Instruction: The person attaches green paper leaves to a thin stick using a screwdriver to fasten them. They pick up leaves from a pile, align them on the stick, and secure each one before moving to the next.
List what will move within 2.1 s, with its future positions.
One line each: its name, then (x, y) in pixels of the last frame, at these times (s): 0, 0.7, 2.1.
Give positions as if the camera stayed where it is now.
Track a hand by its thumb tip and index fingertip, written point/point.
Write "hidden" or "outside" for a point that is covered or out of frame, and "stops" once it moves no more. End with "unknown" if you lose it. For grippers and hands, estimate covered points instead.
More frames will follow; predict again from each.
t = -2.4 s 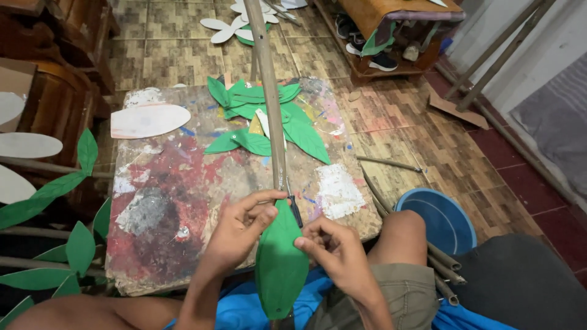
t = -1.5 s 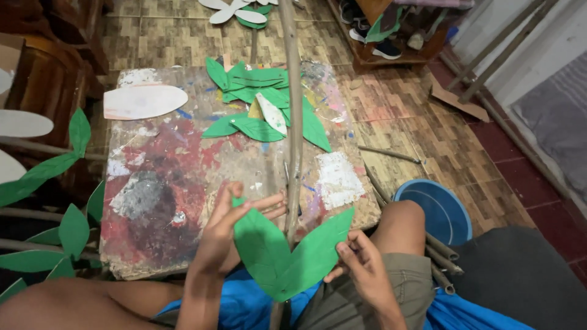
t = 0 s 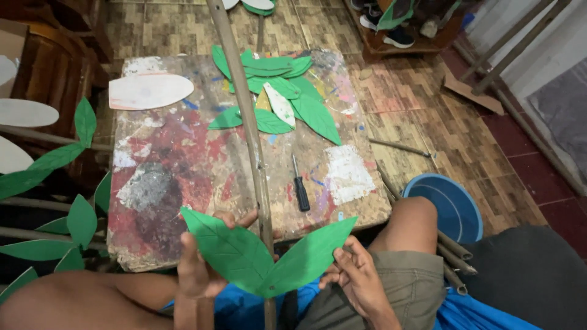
long thin wooden stick: (259, 170) (228, 172) (178, 156)
large green leaf pair: (268, 264) (251, 245) (216, 238)
small green leaf pair: (278, 105) (278, 105) (260, 91)
left hand: (189, 238)/(232, 230) (250, 256)/(240, 244) (223, 249)/(222, 251)
right hand: (337, 252)/(331, 248) (308, 160)/(309, 168) (275, 106)/(279, 79)

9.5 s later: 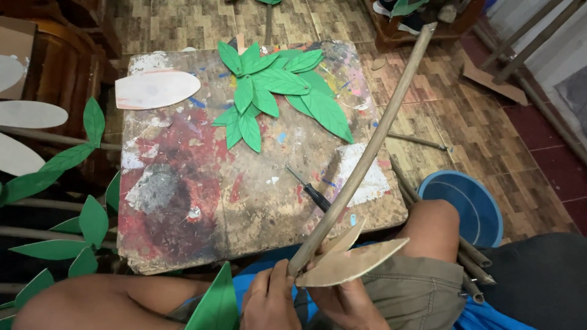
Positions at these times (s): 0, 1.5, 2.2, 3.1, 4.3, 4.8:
long thin wooden stick: (326, 225) (298, 191) (285, 155) (297, 153) (281, 184) (280, 188)
large green leaf pair: (216, 304) (214, 282) (175, 287) (181, 288) (203, 284) (206, 283)
small green leaf pair: (344, 259) (287, 212) (271, 192) (286, 194) (294, 201) (297, 204)
black-handled screwdriver: (311, 191) (311, 191) (336, 275) (326, 272) (307, 268) (310, 272)
left hand: (290, 278)/(285, 261) (272, 234)/(271, 240) (258, 231)/(256, 239) (268, 236)/(267, 238) (269, 230)/(258, 222) (270, 232)/(258, 224)
right hand: (338, 248)/(318, 251) (340, 210)/(344, 205) (360, 300)/(357, 272) (351, 304)/(347, 277) (331, 288)/(318, 278) (320, 287)/(324, 275)

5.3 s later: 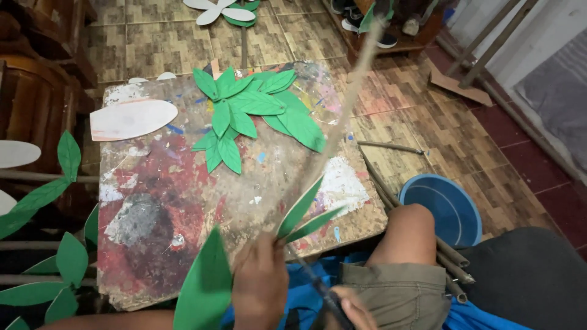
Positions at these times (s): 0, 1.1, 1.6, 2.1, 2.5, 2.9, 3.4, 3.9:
long thin wooden stick: (280, 213) (274, 240) (274, 240) (273, 240) (275, 241) (276, 241) (273, 240) (272, 245)
large green leaf pair: (205, 286) (210, 268) stops
small green leaf pair: (305, 215) (297, 209) (295, 213) (297, 211) (295, 208) (298, 212) stops
black-handled screwdriver: (319, 286) (305, 234) (303, 233) (305, 228) (295, 230) (298, 226) (306, 223) (299, 231)
left hand: (282, 243)/(273, 242) (296, 245)/(285, 209) (300, 245)/(287, 211) (295, 244)/(292, 218) (291, 242)/(296, 220) (296, 244)/(292, 219) (296, 244)/(292, 226) (296, 245)/(292, 220)
right hand: (348, 307)/(344, 287) (307, 242)/(314, 235) (313, 245)/(307, 228) (315, 237)/(324, 219) (302, 239)/(295, 225) (331, 227)/(307, 212) (307, 218)/(339, 219) (311, 234)/(313, 217)

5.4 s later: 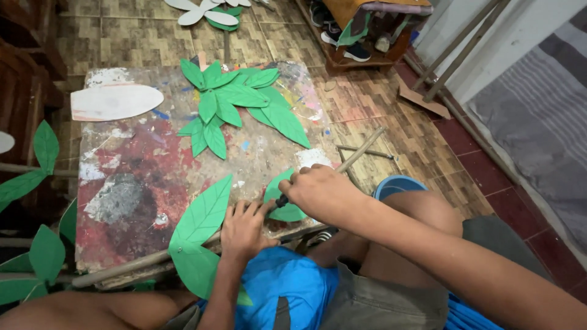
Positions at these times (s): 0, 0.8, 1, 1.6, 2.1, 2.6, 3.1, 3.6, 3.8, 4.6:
black-handled screwdriver: (282, 201) (289, 187) (288, 190) (289, 190) (291, 184) (293, 196) (284, 198) (290, 201) stops
left hand: (277, 243)/(273, 204) (278, 222)/(271, 204) (280, 221)/(271, 203) (276, 223)/(272, 205) stops
right hand: (294, 202)/(294, 192) (285, 190)/(297, 180) (284, 185)/(303, 181) (288, 196)/(298, 184) (296, 189)/(287, 177) (284, 197)/(305, 191) (288, 204)/(288, 193) (284, 203)/(312, 204) (284, 201)/(305, 198) (285, 206)/(297, 192)

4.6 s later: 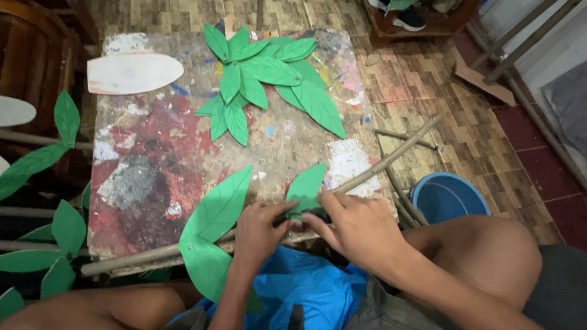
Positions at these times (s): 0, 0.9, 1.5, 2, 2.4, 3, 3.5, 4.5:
right hand: (308, 220)/(324, 204) (319, 222)/(318, 202) (316, 210)/(344, 212) (316, 209)/(344, 207) (326, 217)/(315, 197) (314, 214)/(332, 202) (311, 213)/(333, 205) (310, 215)/(333, 210)

